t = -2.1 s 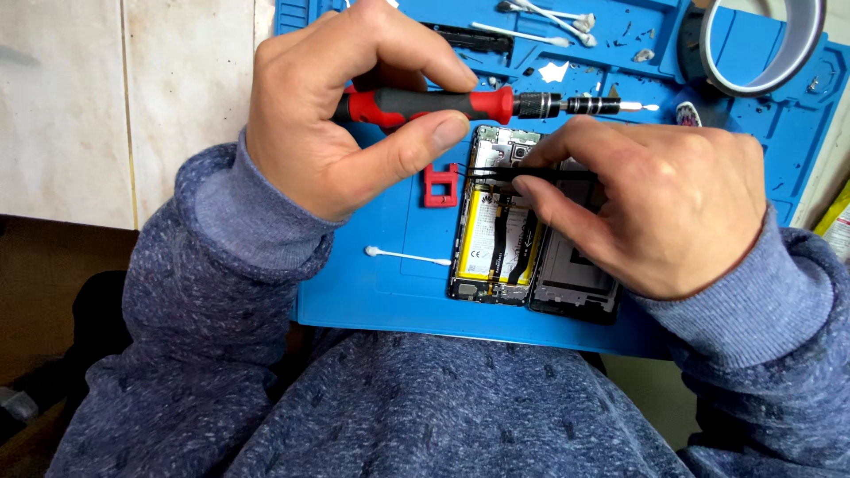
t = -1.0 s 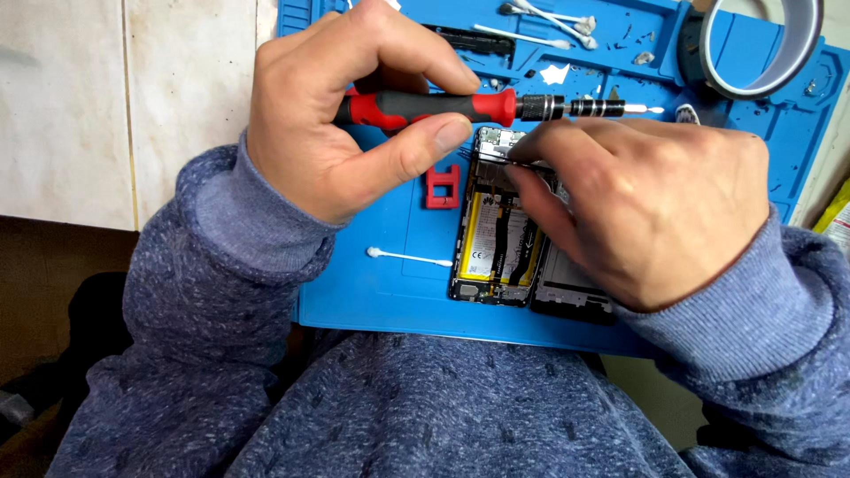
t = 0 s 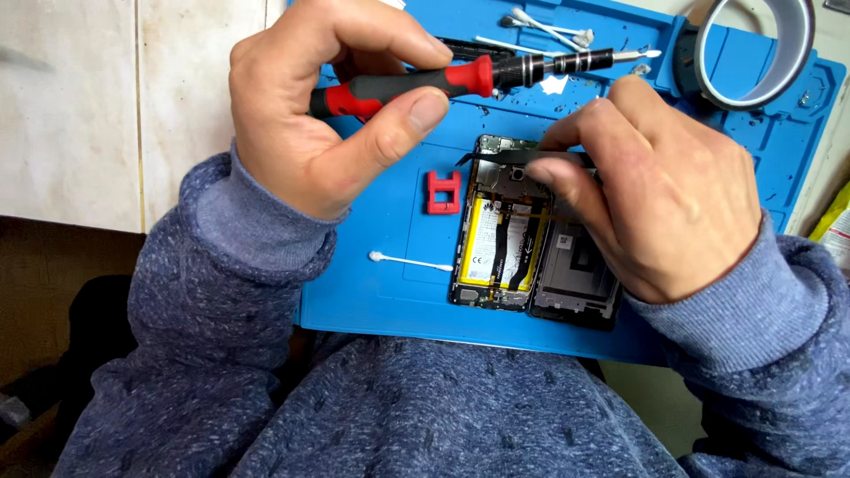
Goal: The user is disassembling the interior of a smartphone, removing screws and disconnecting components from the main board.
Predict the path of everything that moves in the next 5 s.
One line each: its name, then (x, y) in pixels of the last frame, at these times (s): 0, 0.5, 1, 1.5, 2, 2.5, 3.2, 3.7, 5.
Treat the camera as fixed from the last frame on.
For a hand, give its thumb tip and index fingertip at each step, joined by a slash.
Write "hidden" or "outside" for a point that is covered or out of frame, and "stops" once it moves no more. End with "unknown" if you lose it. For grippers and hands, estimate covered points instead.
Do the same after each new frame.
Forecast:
red and black precision screwdriver: (469, 77) (467, 84) (472, 87) (475, 88) stops
black curved tweezers: (552, 158) (551, 168) (546, 164) (549, 164) (548, 164) (549, 162) (549, 163) (554, 161) (550, 179)
left hand: (431, 93)/(427, 54) (433, 99)/(429, 60) (438, 102)/(431, 62) (438, 102)/(434, 63) (439, 104)/(435, 66) stops
right hand: (540, 158)/(562, 143) (524, 166)/(555, 157) (521, 165)/(548, 153) (522, 163)/(548, 154) (520, 163)/(547, 153) (524, 159)/(548, 155) (520, 156)/(552, 157) (522, 159)/(546, 151) (526, 175)/(540, 169)

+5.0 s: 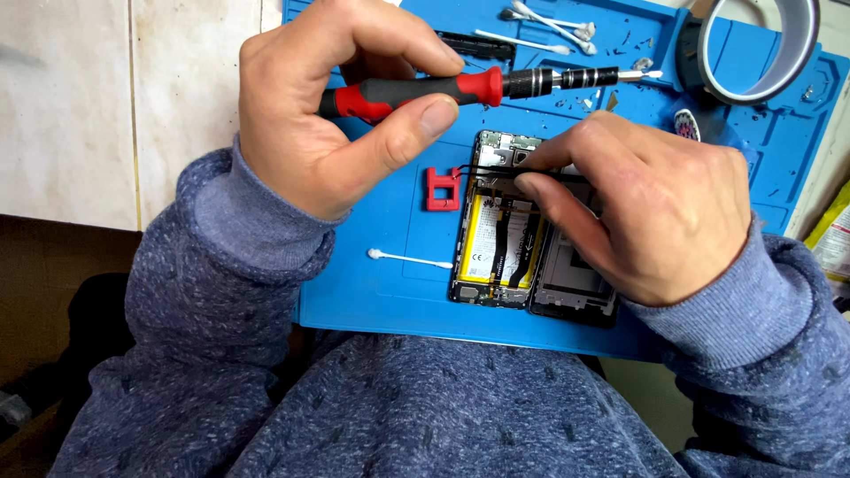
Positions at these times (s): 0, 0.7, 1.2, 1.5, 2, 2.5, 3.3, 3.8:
right hand: (528, 171)/(542, 165) (531, 164)/(548, 161) (530, 167)/(544, 161) (532, 167)/(547, 161) (533, 165)/(549, 156) (521, 172)/(551, 166) (531, 173)/(547, 165) (536, 167)/(560, 163)

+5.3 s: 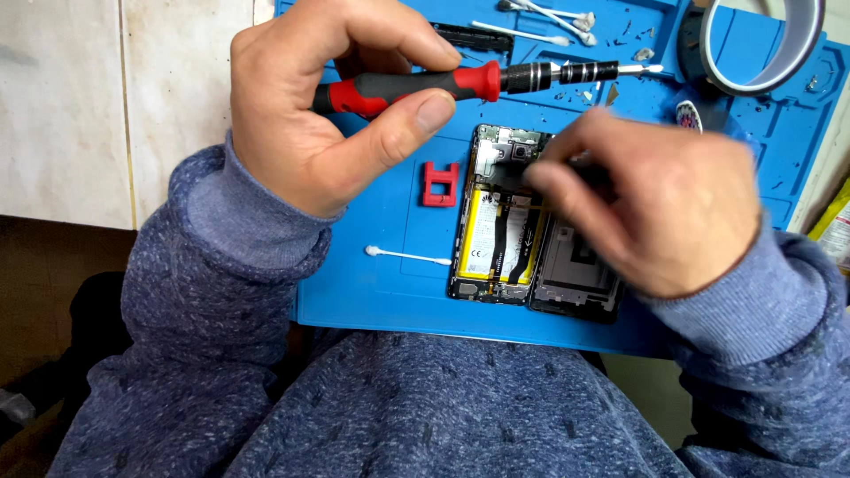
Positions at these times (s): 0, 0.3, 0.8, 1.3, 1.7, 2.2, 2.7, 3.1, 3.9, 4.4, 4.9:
red and black precision screwdriver: (475, 82) (475, 81) (474, 82) (474, 79) (473, 79) (476, 78) (477, 79) (477, 80) (458, 82) (428, 95) (425, 109)
black curved tweezers: (574, 173) (560, 162) (551, 169) (561, 168) (549, 198) (546, 202) (546, 201) (549, 202) (724, 207) (703, 211) (725, 217)
left hand: (442, 93)/(438, 54) (442, 94)/(437, 54) (439, 95)/(435, 55) (442, 92)/(433, 55) (438, 91)/(433, 56) (441, 89)/(435, 54) (441, 89)/(435, 54) (440, 92)/(435, 57) (433, 90)/(423, 50) (402, 99)/(391, 61) (383, 115)/(372, 69)
right hand: (537, 172)/(563, 166) (531, 160)/(556, 151) (520, 165)/(551, 164) (538, 164)/(560, 163) (530, 195)/(548, 193) (527, 203)/(542, 202) (529, 203)/(544, 197) (538, 206)/(555, 198) (736, 218)/(748, 201) (714, 221)/(736, 205) (730, 230)/(730, 199)

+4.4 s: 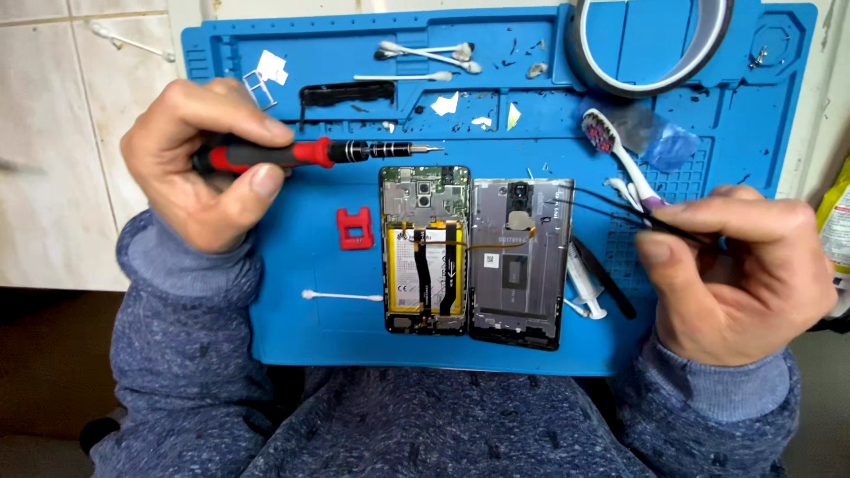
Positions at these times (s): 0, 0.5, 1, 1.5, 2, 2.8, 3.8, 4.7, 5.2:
red and black precision screwdriver: (311, 153) (306, 167) (314, 143) (306, 132) (312, 128) (306, 123) (306, 138) stops
black curved tweezers: (640, 216) (654, 223) (595, 211) (556, 214) (587, 233) (576, 196) (522, 219) stops
left hand: (276, 165)/(271, 130) (261, 182)/(249, 143) (281, 168)/(261, 147) (274, 153)/(260, 135) (277, 148)/(265, 134) (269, 145)/(258, 128) (269, 157)/(262, 143) (274, 153)/(268, 139) (276, 153)/(269, 139)
right hand: (649, 228)/(681, 205) (652, 240)/(665, 201) (610, 224)/(597, 193) (587, 226)/(585, 207) (579, 244)/(633, 278) (587, 208)/(582, 189) (516, 219)/(522, 202) stops

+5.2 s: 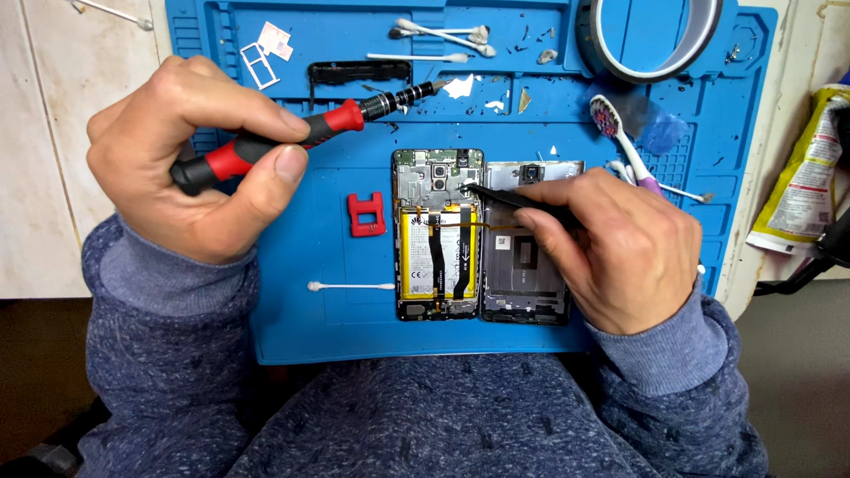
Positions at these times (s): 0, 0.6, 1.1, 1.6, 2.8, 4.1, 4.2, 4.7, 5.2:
black curved tweezers: (531, 204) (531, 207) (530, 209) (526, 211) (530, 210) (631, 170) (624, 167) (568, 143) (551, 145)
right hand: (523, 208)/(532, 188) (523, 208)/(529, 188) (517, 216)/(530, 193) (509, 211)/(530, 199) (510, 212)/(532, 196) (643, 186)/(670, 172) (640, 178)/(667, 169) (594, 137)/(606, 129) (587, 138)/(596, 126)

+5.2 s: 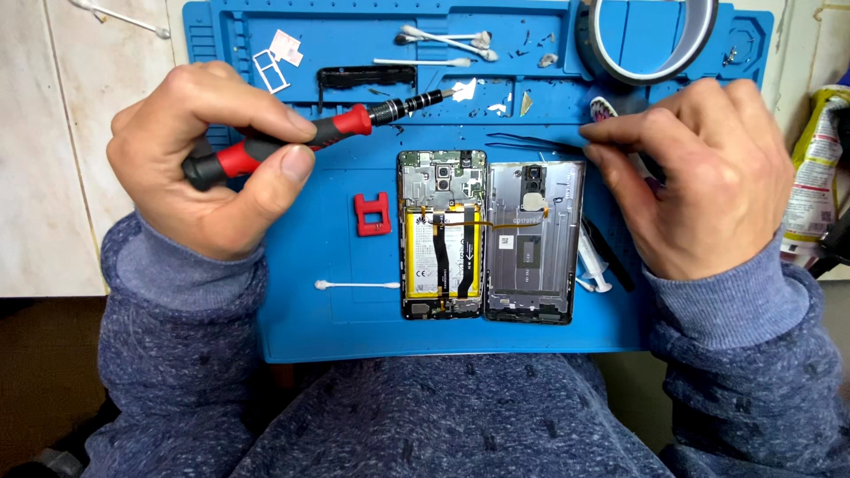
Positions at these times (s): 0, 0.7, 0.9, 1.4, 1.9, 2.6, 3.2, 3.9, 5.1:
red and black precision screwdriver: (341, 125) (373, 171) (386, 183) (392, 188) (710, 172) (667, 189) (658, 162) (648, 152) (687, 138)
left hand: (302, 143)/(294, 126) (339, 197)/(311, 163) (340, 207)/(316, 166) (358, 214)/(338, 172) (372, 173)/(370, 141) (376, 163)/(387, 135) (380, 165)/(395, 164) (382, 172)/(401, 172) (378, 151)/(393, 154)
right hand: (594, 137)/(603, 125) (583, 170)/(602, 128) (516, 184)/(531, 136) (377, 211)/(404, 162) (702, 193)/(693, 145) (671, 212)/(747, 198) (660, 192)/(745, 188) (678, 189)/(735, 166) (701, 189)/(778, 189)

